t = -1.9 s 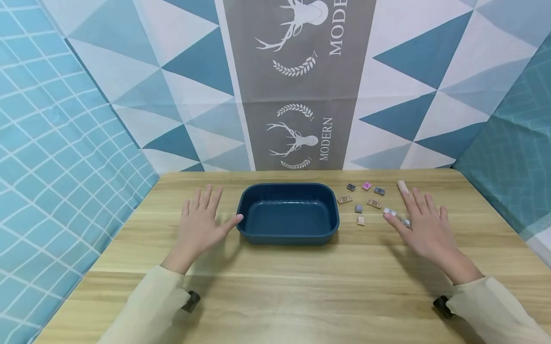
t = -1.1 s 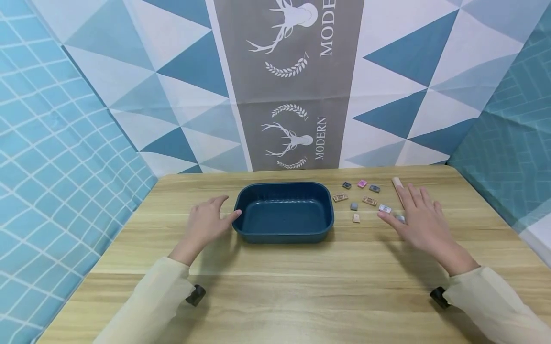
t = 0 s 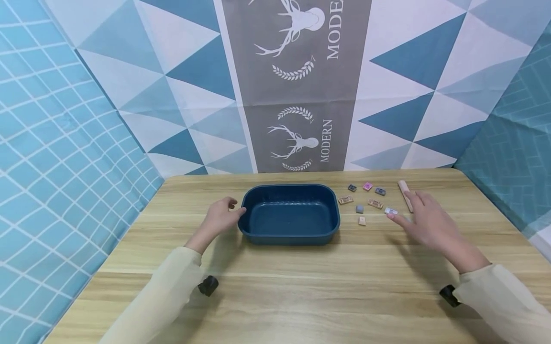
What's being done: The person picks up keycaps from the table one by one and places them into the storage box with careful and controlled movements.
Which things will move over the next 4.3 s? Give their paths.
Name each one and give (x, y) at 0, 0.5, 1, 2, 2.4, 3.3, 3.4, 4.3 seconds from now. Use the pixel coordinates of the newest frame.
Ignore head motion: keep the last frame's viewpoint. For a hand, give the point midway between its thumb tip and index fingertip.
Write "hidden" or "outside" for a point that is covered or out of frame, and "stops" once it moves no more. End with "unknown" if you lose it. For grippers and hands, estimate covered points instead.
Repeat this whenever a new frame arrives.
right hand: (393, 201) (392, 206) (397, 212) (402, 219) (403, 224) stops

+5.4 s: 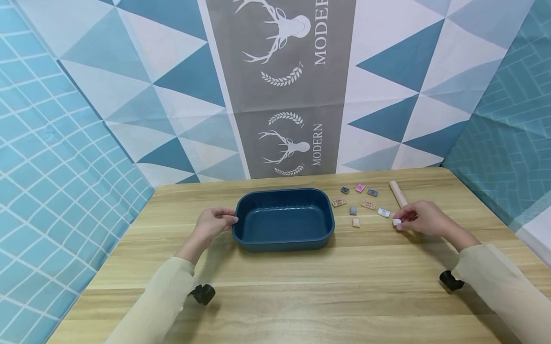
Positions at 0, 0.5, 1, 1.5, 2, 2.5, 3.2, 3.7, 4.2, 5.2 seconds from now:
pale lavender keycap: (397, 222) (390, 218) (387, 214) (382, 208) (381, 205) (376, 202) (370, 201) (365, 202) (360, 201) (351, 201)
right hand: (393, 226) (387, 221) (384, 218) (380, 212) (379, 210) (373, 207) (368, 205) (363, 206) (359, 205) (348, 206)

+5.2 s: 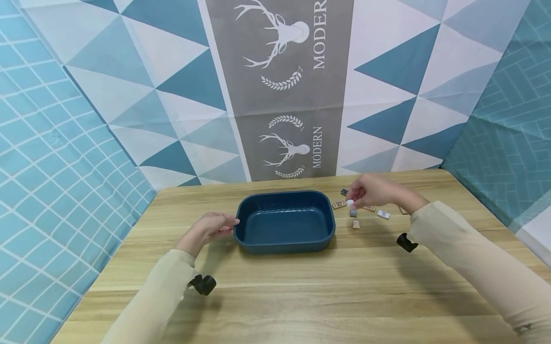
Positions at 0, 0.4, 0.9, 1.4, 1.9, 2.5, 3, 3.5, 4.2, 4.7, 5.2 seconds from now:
pale lavender keycap: (350, 203) (348, 203) (342, 205) (334, 205) (326, 203) (314, 202) (311, 202) (304, 203) (296, 205) (293, 207) (288, 206)
right hand: (347, 207) (346, 208) (340, 209) (332, 209) (323, 207) (311, 207) (308, 207) (301, 207) (292, 209) (289, 210) (284, 210)

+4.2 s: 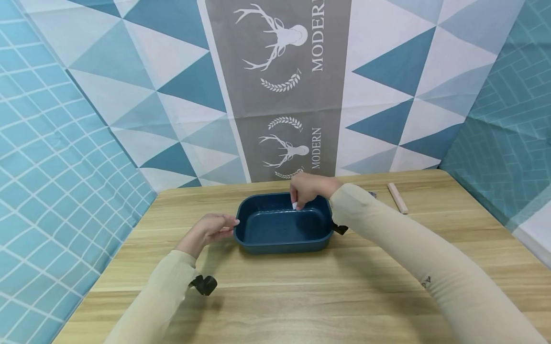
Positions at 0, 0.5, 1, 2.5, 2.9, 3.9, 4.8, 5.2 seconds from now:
pale lavender keycap: (295, 205) (292, 208) (287, 206) (279, 222) stops
right hand: (291, 209) (288, 210) (283, 211) (312, 208) (320, 202) (342, 204) (348, 216) (347, 220)

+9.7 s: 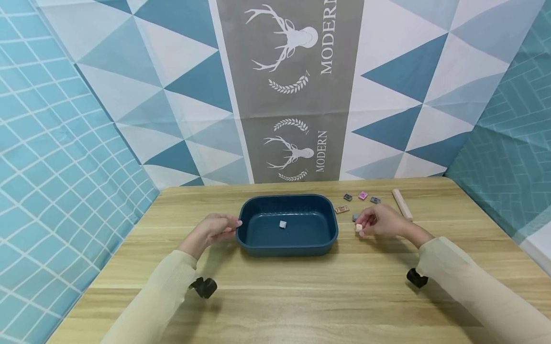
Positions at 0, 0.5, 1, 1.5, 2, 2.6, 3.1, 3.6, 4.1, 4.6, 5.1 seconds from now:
pale peach keycap: (359, 227) (359, 226) (357, 225) (356, 222) (355, 221) (353, 220) (350, 217) (347, 214) (347, 213) (346, 211) (342, 211)
right hand: (356, 232) (357, 230) (356, 230) (355, 228) (354, 226) (352, 225) (348, 223) (345, 219) (344, 218) (343, 217) (340, 216)

